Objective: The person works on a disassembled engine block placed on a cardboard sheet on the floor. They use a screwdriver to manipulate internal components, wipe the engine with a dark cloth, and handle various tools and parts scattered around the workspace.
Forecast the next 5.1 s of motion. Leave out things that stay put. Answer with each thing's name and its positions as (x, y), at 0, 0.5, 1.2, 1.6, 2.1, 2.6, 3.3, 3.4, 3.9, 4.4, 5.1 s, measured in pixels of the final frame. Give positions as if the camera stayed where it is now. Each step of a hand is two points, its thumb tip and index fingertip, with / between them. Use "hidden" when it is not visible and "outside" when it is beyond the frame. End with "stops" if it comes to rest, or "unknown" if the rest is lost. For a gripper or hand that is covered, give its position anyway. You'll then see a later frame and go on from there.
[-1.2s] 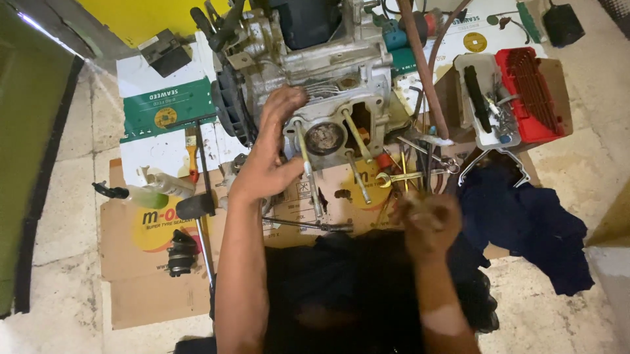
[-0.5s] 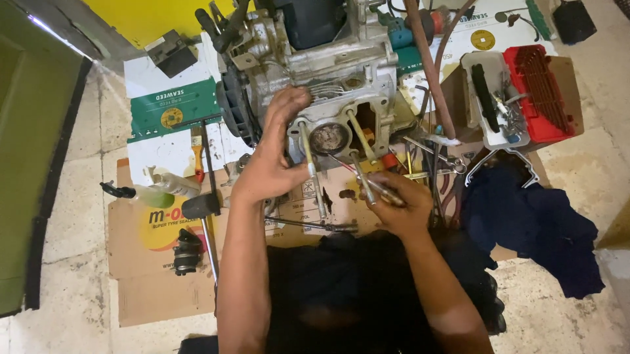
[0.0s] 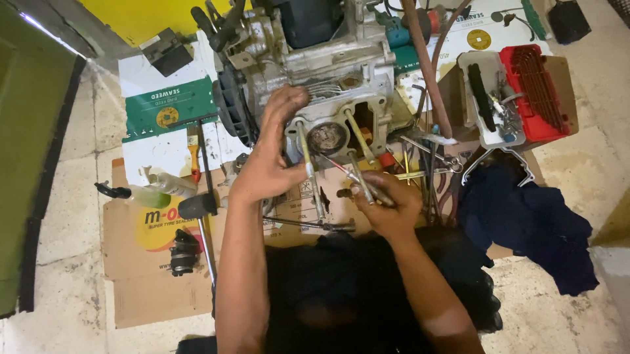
screwdriver with reddish shaft: (357, 179) (346, 186) (338, 188) (336, 184) (335, 181) (330, 179) (332, 176) (331, 178) (336, 176) (339, 173) (341, 173)
left hand: (315, 160)/(306, 97) (320, 161)/(307, 97) (324, 163)/(308, 98) (324, 161)/(306, 99) (319, 155)/(307, 100) (311, 151)/(305, 99) (314, 142)/(306, 100) (315, 142)/(306, 99) (319, 142)/(307, 98) stops
right hand: (353, 189)/(362, 179) (344, 197)/(350, 191) (337, 202)/(342, 191) (334, 194)/(340, 182) (333, 193)/(339, 181) (331, 192)/(333, 183) (327, 189)/(333, 178) (329, 190)/(334, 179) (332, 183)/(336, 171) (336, 179)/(345, 170) (337, 185)/(345, 179)

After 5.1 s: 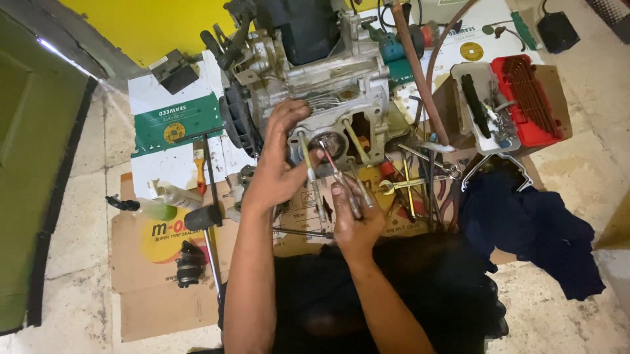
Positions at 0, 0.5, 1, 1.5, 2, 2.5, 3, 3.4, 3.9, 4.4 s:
dark navy cloth: (529, 229) (529, 229) (529, 229) (529, 229) (529, 229) (529, 229) (529, 229) (530, 223) (491, 231) (437, 254)
left hand: (322, 148)/(308, 108) (321, 150)/(308, 109) (317, 151)/(301, 111) (277, 204)/(305, 186) (327, 219)/(323, 224) (351, 230)/(338, 206) (425, 204)/(407, 204) (476, 182)/(455, 204) (374, 263)/(387, 256) (322, 286)/(319, 292)
right hand: (338, 191)/(345, 184) (334, 188)/(339, 190) (336, 191)/(342, 186) (335, 187)/(337, 185) (338, 184)/(341, 202) (332, 187)/(331, 187) (342, 187)/(332, 185) (348, 190)/(338, 192) stops

